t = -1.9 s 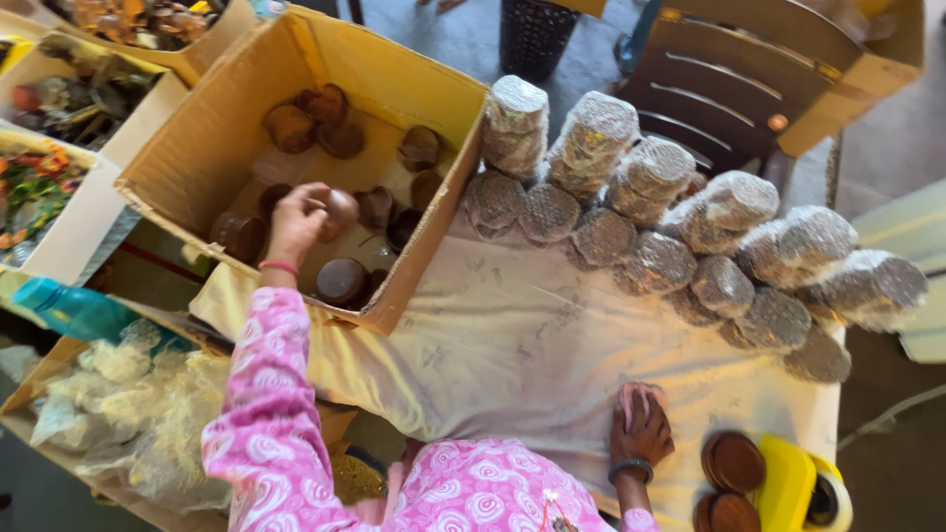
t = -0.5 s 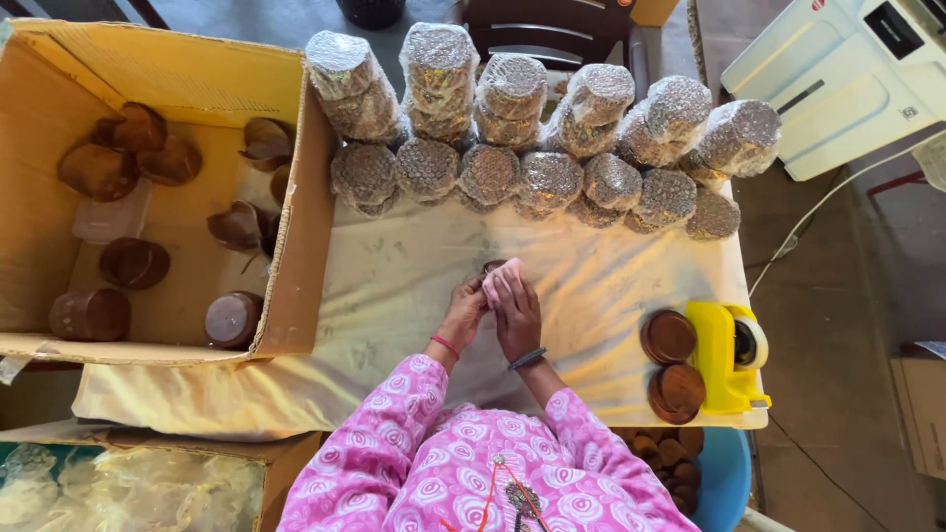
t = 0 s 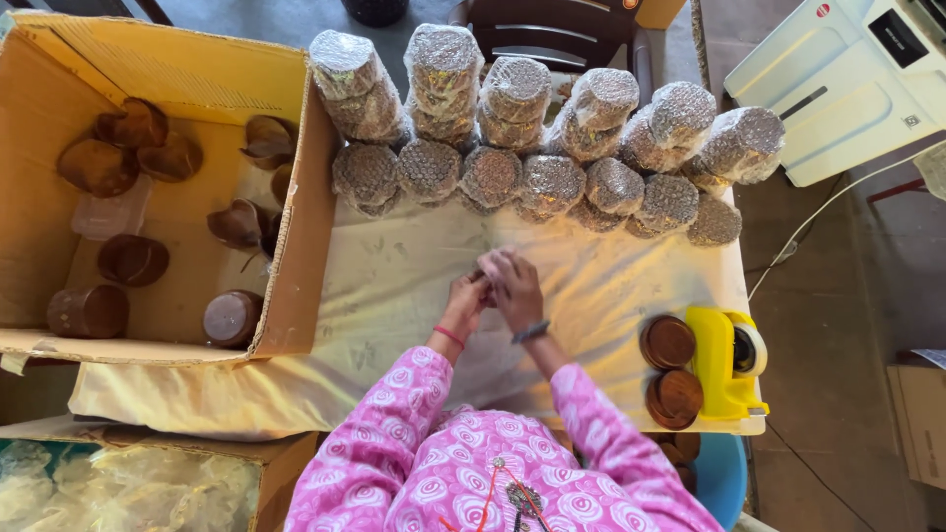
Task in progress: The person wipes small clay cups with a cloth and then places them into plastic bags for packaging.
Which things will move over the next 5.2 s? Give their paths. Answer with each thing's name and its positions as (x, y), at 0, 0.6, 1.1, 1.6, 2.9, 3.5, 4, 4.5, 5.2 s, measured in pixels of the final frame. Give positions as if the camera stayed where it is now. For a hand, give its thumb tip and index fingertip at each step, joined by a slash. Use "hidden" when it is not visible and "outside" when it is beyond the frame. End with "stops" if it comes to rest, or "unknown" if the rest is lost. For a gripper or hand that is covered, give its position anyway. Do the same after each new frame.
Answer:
small brown clay cup: (482, 281) (490, 297) (500, 295) (500, 317) (494, 292) (483, 318) (497, 296) (502, 312) (501, 312)
pink wiping cloth: (497, 267) (503, 283) (525, 313) (493, 286) (515, 306) (491, 296) (519, 298) (499, 282) (513, 291)
left hand: (490, 278)/(495, 271) (486, 315)/(493, 302) (498, 327)/(500, 318) (501, 336)/(507, 329) (509, 323)/(512, 306) (498, 331)/(497, 322) (501, 330)/(502, 314) (497, 333)/(506, 322) (497, 339)/(504, 325)
right hand: (497, 276)/(495, 253) (508, 279)/(506, 268) (529, 310)/(532, 293) (499, 284)/(496, 277) (517, 303)/(515, 286) (491, 306)/(489, 282) (519, 301)/(525, 282) (498, 278)/(496, 277) (513, 282)/(507, 273)

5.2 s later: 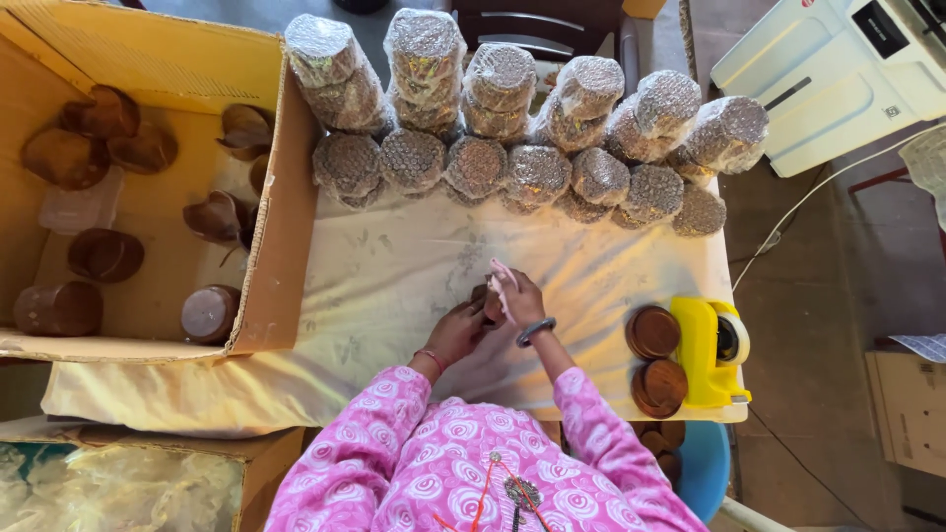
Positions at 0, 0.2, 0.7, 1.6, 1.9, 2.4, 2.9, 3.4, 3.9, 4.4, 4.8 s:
small brown clay cup: (489, 303) (486, 306) (485, 272) (483, 283) (485, 311) (476, 287) (482, 289) (504, 295) (496, 302) (505, 297) (493, 293)
pink wiping cloth: (501, 282) (505, 298) (492, 279) (492, 288) (486, 279) (499, 290) (500, 277) (545, 273) (496, 279) (504, 291) (498, 282)
left hand: (485, 330)/(492, 317) (495, 328)/(495, 311) (492, 299)/(496, 289) (491, 323)/(492, 313) (492, 327)/(491, 323) (488, 323)/(488, 316) (495, 323)/(500, 312) (476, 301)/(491, 291) (443, 311)/(446, 301) (458, 312)/(459, 305) (492, 296)/(479, 266)
right hand: (501, 273)/(495, 264) (508, 286)/(498, 277) (485, 297)/(489, 271) (491, 306)/(491, 277) (483, 295)/(482, 269) (498, 269)/(492, 263) (500, 276)/(498, 259) (541, 270)/(556, 264) (484, 319)/(493, 278) (488, 328)/(492, 300) (496, 277)/(491, 279)

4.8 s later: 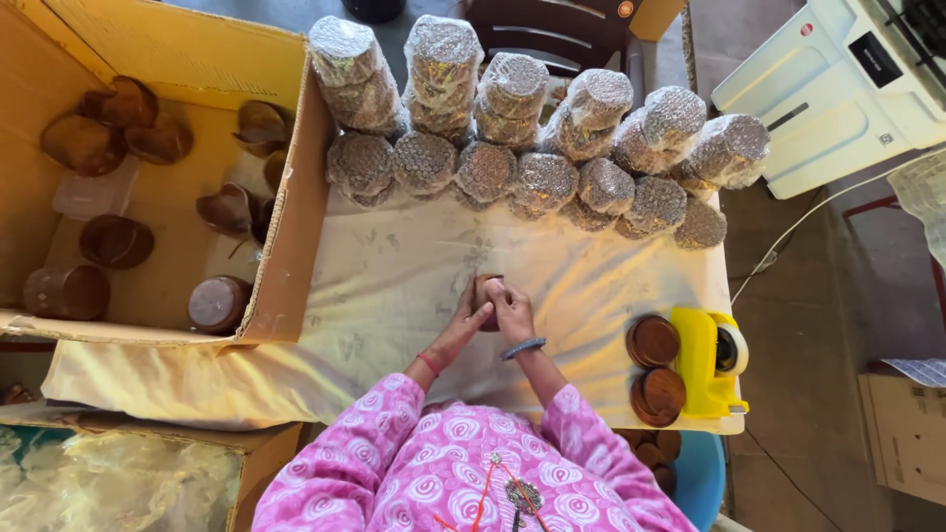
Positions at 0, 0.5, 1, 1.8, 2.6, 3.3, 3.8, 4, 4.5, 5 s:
small brown clay cup: (489, 300) (487, 289) (503, 281) (507, 281) (499, 283) (489, 293) (490, 316) (487, 316) (494, 311) (496, 314)
pink wiping cloth: (495, 290) (496, 273) (489, 305) (518, 299) (488, 306) (496, 285) (496, 275) (495, 281) (517, 285) (512, 281)
left hand: (488, 303)/(476, 273) (478, 266)/(502, 271) (486, 255)/(516, 263) (494, 274)/(495, 243) (477, 259)/(506, 253) (476, 260)/(502, 266) (487, 278)/(504, 297) (486, 281)/(500, 298) (493, 285)/(504, 292) (492, 284)/(508, 288)
right hand: (493, 284)/(488, 286) (491, 298)/(497, 269) (500, 289)/(502, 273) (519, 280)/(515, 266) (495, 295)/(496, 274) (500, 299)/(497, 281) (504, 294)/(492, 264) (501, 295)/(493, 266) (508, 290)/(513, 279) (512, 295)/(517, 271)

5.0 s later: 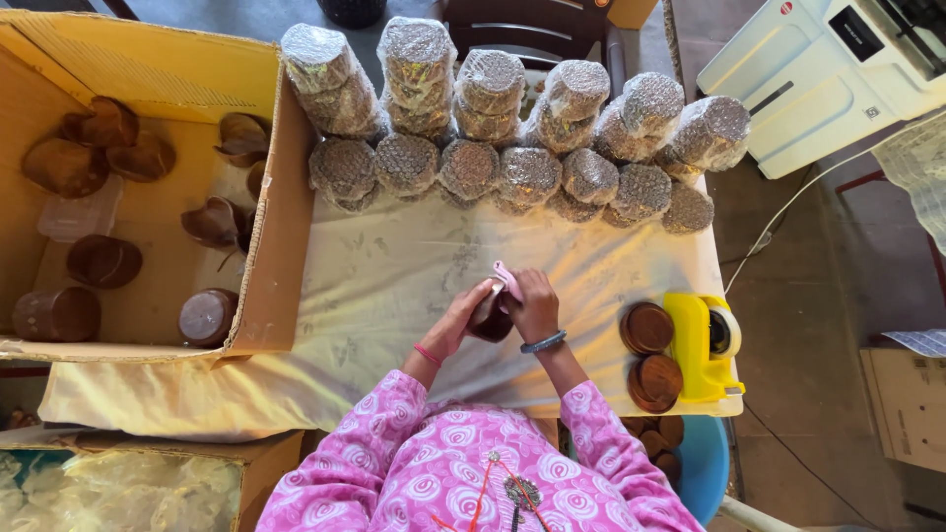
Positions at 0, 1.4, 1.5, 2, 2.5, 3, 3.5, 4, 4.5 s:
small brown clay cup: (491, 313) (477, 299) (482, 303) (475, 300) (478, 302) (471, 297) (487, 313) (476, 300) (484, 298)
pink wiping cloth: (506, 279) (508, 292) (506, 291) (505, 313) (483, 308) (488, 325) (503, 283) (496, 298) (479, 326)
left hand: (485, 283)/(502, 287) (461, 282)/(477, 275) (469, 284)/(488, 282) (458, 281)/(477, 282) (469, 282)/(492, 280) (458, 285)/(471, 271) (472, 283)/(494, 294) (458, 277)/(479, 279) (479, 290)/(489, 281)
right hand: (506, 293)/(509, 269) (501, 291)/(507, 272) (501, 292)/(501, 273) (495, 302)/(501, 293) (485, 312)/(478, 288) (484, 321)/(476, 308) (510, 296)/(500, 270) (492, 307)/(490, 289) (476, 331)/(468, 320)

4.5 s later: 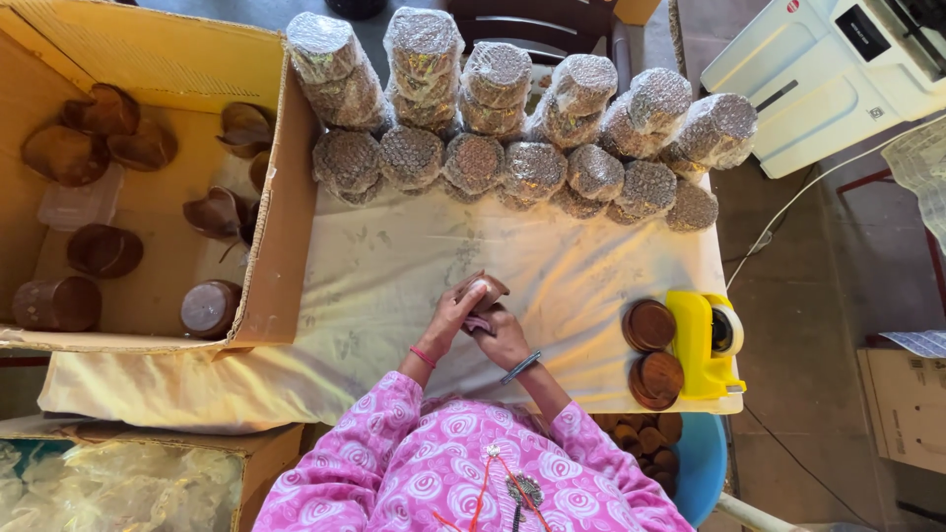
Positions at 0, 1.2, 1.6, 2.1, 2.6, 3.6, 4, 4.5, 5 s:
small brown clay cup: (483, 294) (476, 297) (477, 296) (475, 308) (480, 308) (479, 305) (464, 294) (475, 301) (473, 305)
pink wiping cloth: (477, 322) (480, 327) (480, 330) (486, 312) (491, 303) (499, 284) (503, 300) (478, 301) (492, 306)
left hand: (479, 286)/(488, 277) (467, 275)/(478, 275) (462, 276)/(477, 274) (471, 280)/(489, 285) (482, 289)/(479, 276) (471, 282)/(490, 284) (444, 275)/(464, 278) (459, 276)/(481, 274) (470, 278)/(488, 290)
right hand: (475, 327)/(467, 317) (466, 327)/(472, 316) (472, 330)/(470, 320) (486, 314)/(483, 293) (485, 337)/(481, 321) (501, 293)/(500, 274) (501, 298)/(509, 279) (483, 312)/(471, 287) (477, 329)/(472, 325)

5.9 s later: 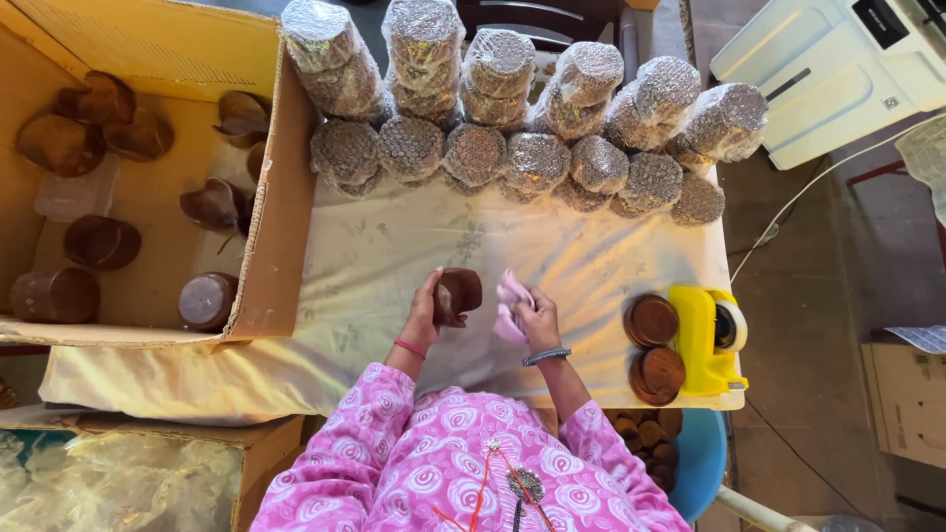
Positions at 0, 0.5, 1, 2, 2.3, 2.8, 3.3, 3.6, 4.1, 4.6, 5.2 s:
small brown clay cup: (457, 296) (482, 307) (474, 301) (478, 295) (457, 293) (475, 297) (461, 289) (480, 297) (479, 299) (471, 299) (485, 308)
pink wiping cloth: (511, 306) (511, 301) (511, 295) (479, 318) (493, 317) (475, 344) (506, 321) (513, 307) (494, 283) (499, 281) (506, 279)
left hand: (439, 270)/(454, 277) (476, 283)/(487, 280) (458, 272)/(484, 282) (469, 271)/(491, 279) (445, 265)/(470, 274) (474, 280)/(474, 267) (442, 268)/(462, 256) (458, 276)/(485, 278) (470, 280)/(480, 268) (467, 285)/(466, 267) (465, 279)/(493, 286)
right hand: (514, 303)/(510, 287) (494, 296)/(497, 293) (508, 291)/(512, 279) (479, 315)/(469, 303) (506, 324)/(489, 311) (476, 342)/(458, 326) (509, 301)/(506, 287) (505, 295)/(507, 276) (493, 300)/(484, 279) (476, 337)/(470, 320) (509, 292)/(501, 270)

